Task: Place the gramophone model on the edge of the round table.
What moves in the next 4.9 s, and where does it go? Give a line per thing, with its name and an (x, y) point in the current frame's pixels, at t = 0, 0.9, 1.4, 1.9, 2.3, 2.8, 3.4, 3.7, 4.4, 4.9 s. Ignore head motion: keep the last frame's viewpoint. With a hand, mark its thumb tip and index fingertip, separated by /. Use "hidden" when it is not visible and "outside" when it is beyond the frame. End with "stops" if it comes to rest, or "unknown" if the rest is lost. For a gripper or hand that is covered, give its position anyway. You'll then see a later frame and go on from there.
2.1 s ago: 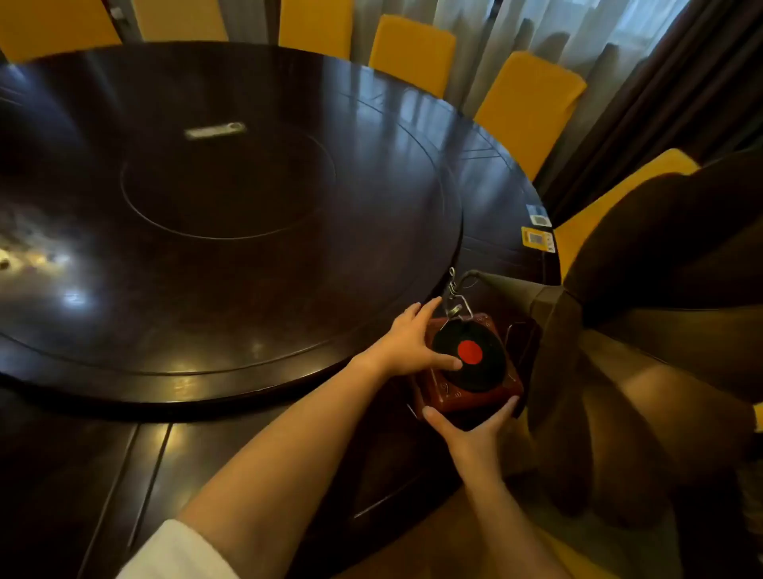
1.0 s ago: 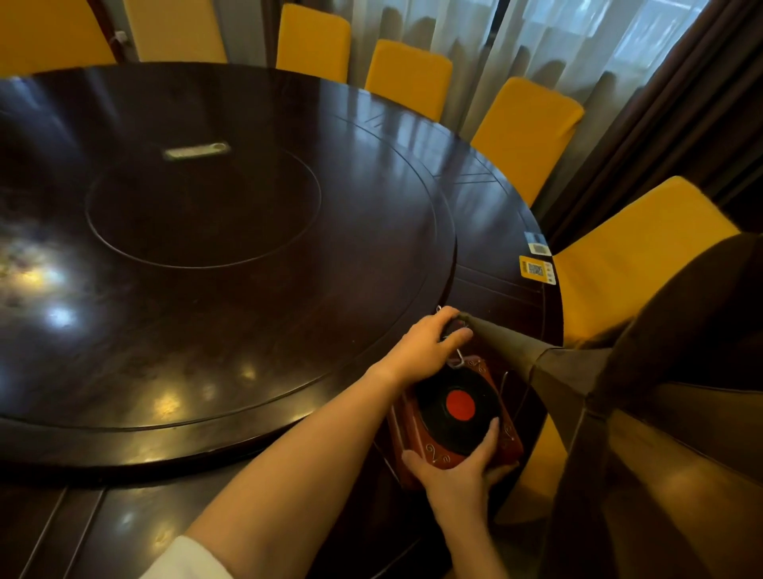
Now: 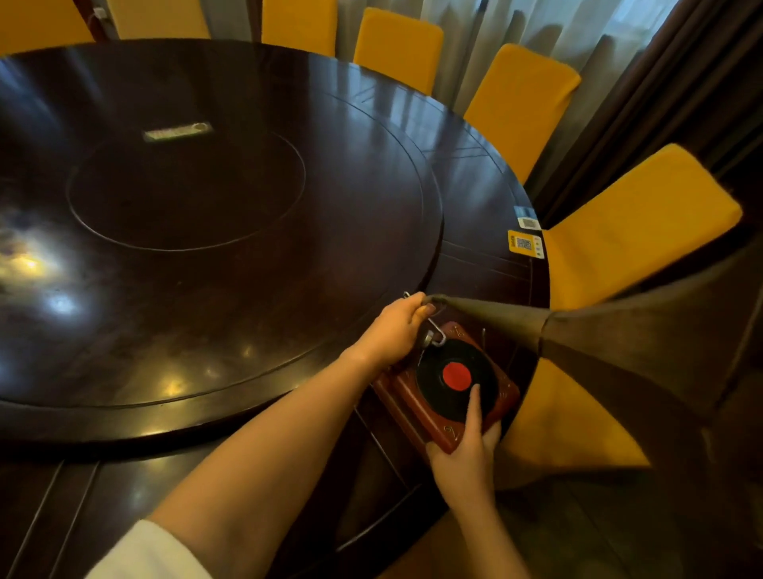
gramophone model with brass horn: (455, 377) (474, 367) (476, 283) (355, 215) (327, 209) (319, 215) (319, 218) (315, 215) stops
left hand: (431, 303)/(432, 319) (440, 306)/(447, 319) (437, 203)/(447, 222) (296, 130)/(306, 149) (269, 144)/(278, 159) (262, 153)/(274, 168) (268, 155)/(279, 167) (275, 148)/(287, 153) (299, 215)/(274, 188) (313, 275)/(269, 198)
right hand: (430, 449)/(476, 384) (451, 427)/(499, 373) (453, 355)/(514, 286) (335, 274)/(373, 206) (313, 259)/(339, 198) (305, 260)/(330, 205) (299, 256)/(328, 208) (291, 254)/(323, 210) (296, 278)/(315, 222) (316, 313)/(351, 226)

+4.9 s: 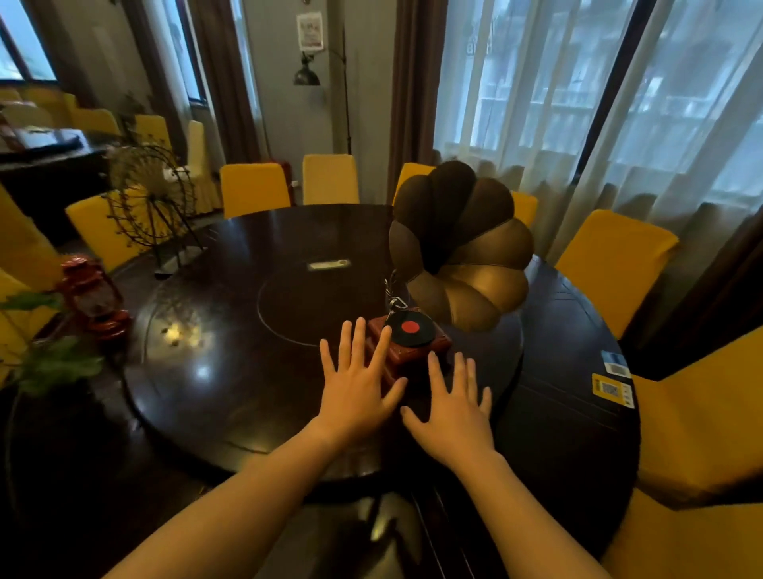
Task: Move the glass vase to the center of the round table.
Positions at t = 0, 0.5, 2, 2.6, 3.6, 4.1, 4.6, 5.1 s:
glass vase with green leafy stems: (30, 372) (30, 372) (30, 372) (30, 372) (30, 372) (52, 385) (35, 357) (57, 257)
left hand: (404, 378)/(386, 325) (335, 479)/(297, 365) outside outside (8, 374)/(65, 340) (35, 390)/(87, 375) (10, 367)/(56, 349) (41, 255)/(93, 240)
right hand: (401, 406)/(435, 349) (413, 474)/(476, 344) outside outside outside/(48, 395) (12, 379)/(51, 390) (5, 354)/(42, 360) (45, 250)/(66, 242)

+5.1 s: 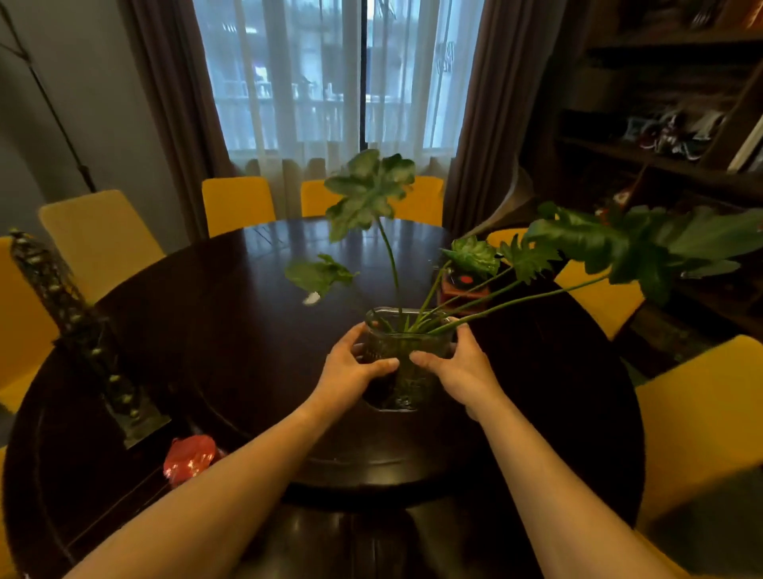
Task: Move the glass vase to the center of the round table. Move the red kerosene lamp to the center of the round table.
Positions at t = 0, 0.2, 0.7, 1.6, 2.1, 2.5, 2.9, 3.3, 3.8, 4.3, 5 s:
glass vase with green leafy stems: (404, 358) (395, 325) (378, 297) (375, 304) stops
left hand: (401, 364)/(383, 329) (391, 324)/(378, 301) (371, 298)/(364, 279) (370, 304)/(363, 287) (370, 304)/(365, 290) (370, 305)/(363, 292) (355, 299)/(327, 284) (354, 288)/(322, 252) (306, 389)/(271, 304) (167, 498)/(135, 416) (109, 523)/(116, 440)
right hand: (407, 354)/(432, 323) (396, 317)/(423, 294) (379, 290)/(400, 276) (378, 295)/(401, 279) (379, 295)/(404, 279) (377, 301)/(405, 288) (379, 319)/(408, 291) (396, 318)/(427, 268) (362, 374)/(424, 281) (261, 509)/(325, 410) outside/(281, 534)

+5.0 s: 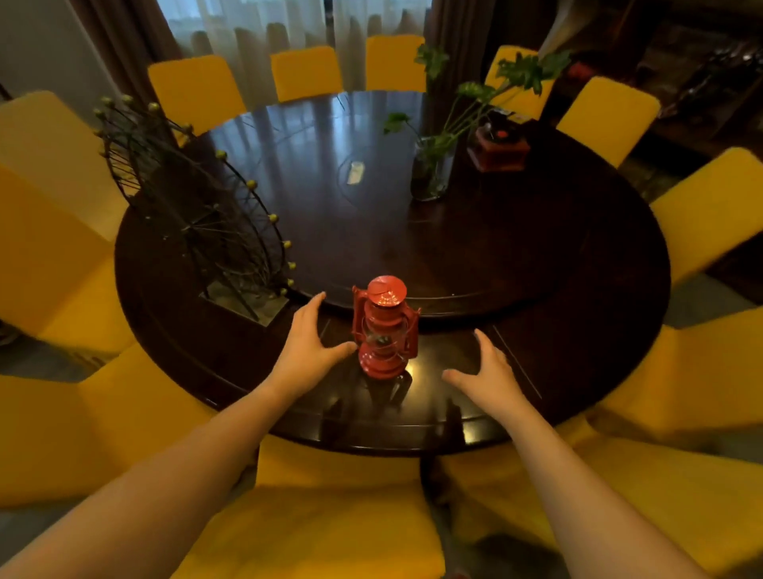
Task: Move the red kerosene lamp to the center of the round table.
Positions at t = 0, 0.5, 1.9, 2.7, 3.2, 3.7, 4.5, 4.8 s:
red kerosene lamp: (385, 330) (386, 329) (427, 215) (440, 212) (440, 218) stops
left hand: (357, 343)/(320, 291) (381, 322)/(352, 279) (441, 180)/(423, 155) (454, 181)/(426, 168) (455, 187)/(430, 177) (455, 196)/(433, 185) (435, 240)/(401, 210) (356, 314)/(338, 280)
right hand: (441, 371)/(476, 330) (394, 336)/(424, 305) (459, 180)/(461, 177) (464, 186)/(464, 178) (462, 191)/(462, 184) (465, 194)/(463, 188) (466, 228)/(493, 197) (394, 289)/(424, 257)

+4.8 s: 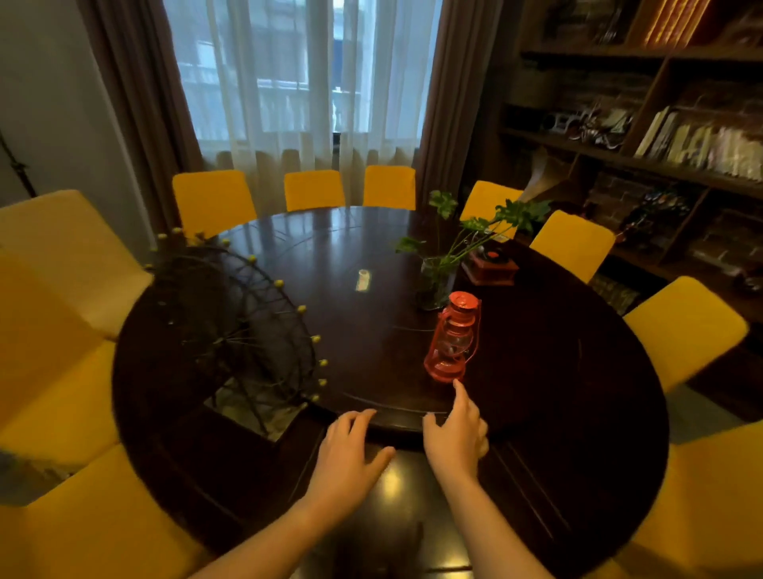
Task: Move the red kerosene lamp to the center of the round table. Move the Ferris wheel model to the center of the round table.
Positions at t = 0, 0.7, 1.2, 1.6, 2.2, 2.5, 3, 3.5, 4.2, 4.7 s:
metal Ferris wheel model: (235, 337) (235, 337) (235, 337) (235, 337) (236, 322) (242, 323) (239, 270) (304, 242) (364, 251) (370, 252)
left hand: (393, 443)/(371, 403) (130, 386)/(121, 387) (136, 258)/(133, 261) (154, 251)/(171, 265) (181, 294)/(175, 277) (189, 294)/(178, 271) (176, 222)/(168, 208) (258, 193)/(249, 181) (324, 212)/(316, 201) (334, 211)/(327, 200)
right hand: (427, 415)/(455, 382) (329, 441)/(358, 402) (259, 337)/(316, 313) (273, 348)/(309, 318) (281, 336)/(300, 311) (288, 342)/(313, 318) (299, 287)/(319, 256) (364, 254)/(387, 227) (415, 266)/(436, 249) (421, 268)/(440, 253)

